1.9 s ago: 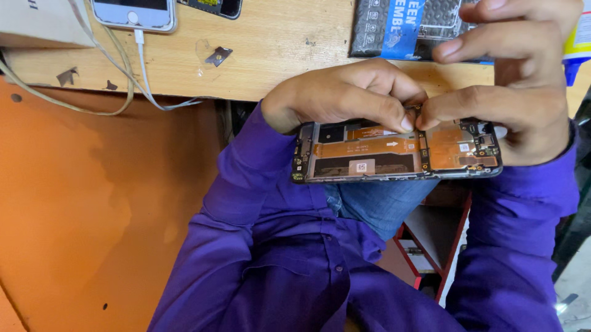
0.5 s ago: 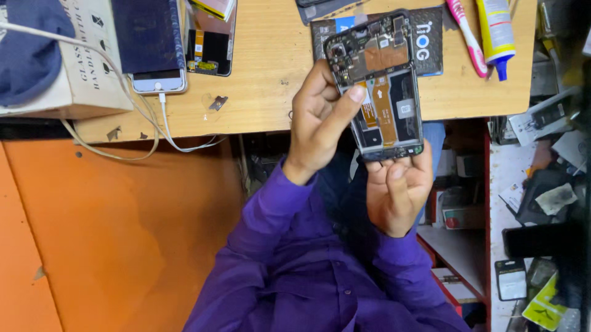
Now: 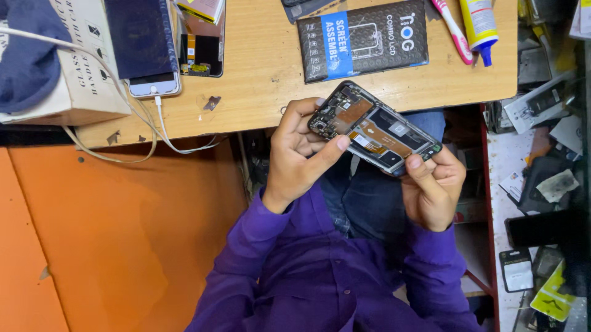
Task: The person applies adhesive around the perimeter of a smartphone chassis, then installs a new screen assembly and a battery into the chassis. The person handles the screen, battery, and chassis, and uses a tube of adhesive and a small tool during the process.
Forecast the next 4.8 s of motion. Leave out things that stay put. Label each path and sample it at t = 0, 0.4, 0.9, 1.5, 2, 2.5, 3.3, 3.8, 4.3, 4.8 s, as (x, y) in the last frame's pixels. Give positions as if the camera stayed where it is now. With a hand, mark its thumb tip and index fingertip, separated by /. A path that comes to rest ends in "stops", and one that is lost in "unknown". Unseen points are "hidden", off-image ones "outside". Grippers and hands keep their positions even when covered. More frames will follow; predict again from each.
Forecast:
open smartphone chassis: (374, 128) (373, 138) (375, 104) (360, 32) (359, 62) (355, 68) (357, 70) stops
black screen assembly package: (363, 41) (363, 41) (363, 41) (358, 33) (359, 59) (356, 62) (355, 68) stops
left hand: (343, 139)/(327, 103) (341, 139)/(329, 115) (323, 96)/(321, 86) outside (284, 48)/outside (318, 98)/(317, 55) (316, 103)/(329, 80) (315, 105)/(327, 82) (314, 107)/(326, 79) (319, 104)/(331, 78)
right hand: (414, 157)/(413, 138) (413, 167)/(413, 151) (424, 118)/(435, 83) (391, 23)/outside (388, 61)/(406, 24) (376, 93)/(376, 58) (365, 104)/(351, 78) (361, 102)/(344, 75) (352, 103)/(339, 74) (356, 112)/(339, 80)

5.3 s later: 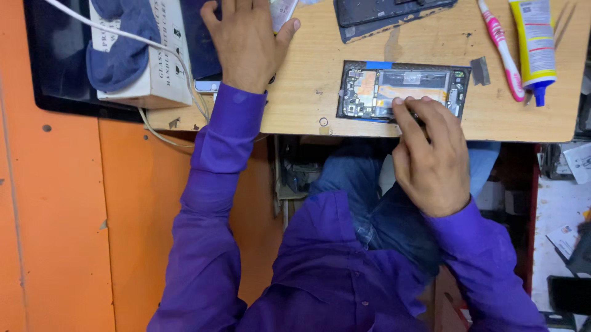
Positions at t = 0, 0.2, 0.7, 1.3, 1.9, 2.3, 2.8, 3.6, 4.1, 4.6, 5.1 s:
silver battery with yellow edges: (280, 2) (278, 6) (387, 127) (398, 147) (457, 166) (398, 166) (428, 105) (420, 113) (403, 106) (393, 86) (394, 108)
clear plastic film: hidden hidden (381, 125) (364, 126) (282, 7) stops
right hand: (410, 142)/(399, 107) (419, 164)/(411, 147) (408, 147)/(419, 111) (419, 159)/(436, 132) (464, 166)/(484, 153) (388, 169)/(425, 142) (425, 122)/(413, 88) (410, 119)/(398, 84) (404, 114)/(401, 84) (441, 131)/(458, 111) outside

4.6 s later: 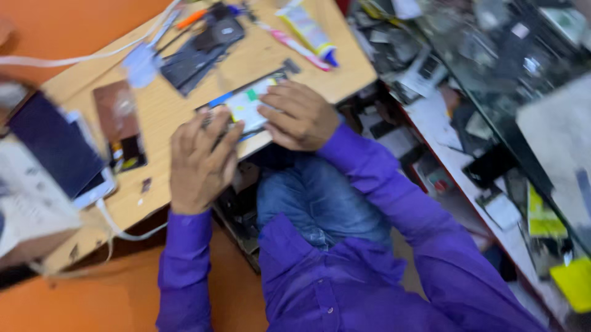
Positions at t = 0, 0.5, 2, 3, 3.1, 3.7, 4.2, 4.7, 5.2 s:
silver battery with yellow edges: (252, 105) (264, 115) stops
dark grey tape piece: (291, 66) (291, 66) (291, 66) (291, 66) (291, 66) (291, 66) (307, 69) (307, 71) (311, 110)
small metal bracket: hidden hidden hidden (447, 144) (391, 126) (328, 139) (267, 151) (270, 149) (265, 151)
left hand: (235, 148)/(240, 124) (329, 140)/(334, 132) (440, 139)/(459, 131) (269, 107)/(271, 97) (267, 127)/(268, 115) (238, 178)/(243, 160) (259, 157)/(258, 146) (266, 155)/(261, 148) (252, 165)/(247, 159)
right hand: (271, 125)/(262, 108) (555, 155)/(560, 149) (590, 134)/outside (452, 141)/(457, 137) (395, 131)/(398, 124) (258, 141)/(248, 120) (288, 84)/(288, 72) (292, 89)/(289, 80) (286, 116)/(279, 104)

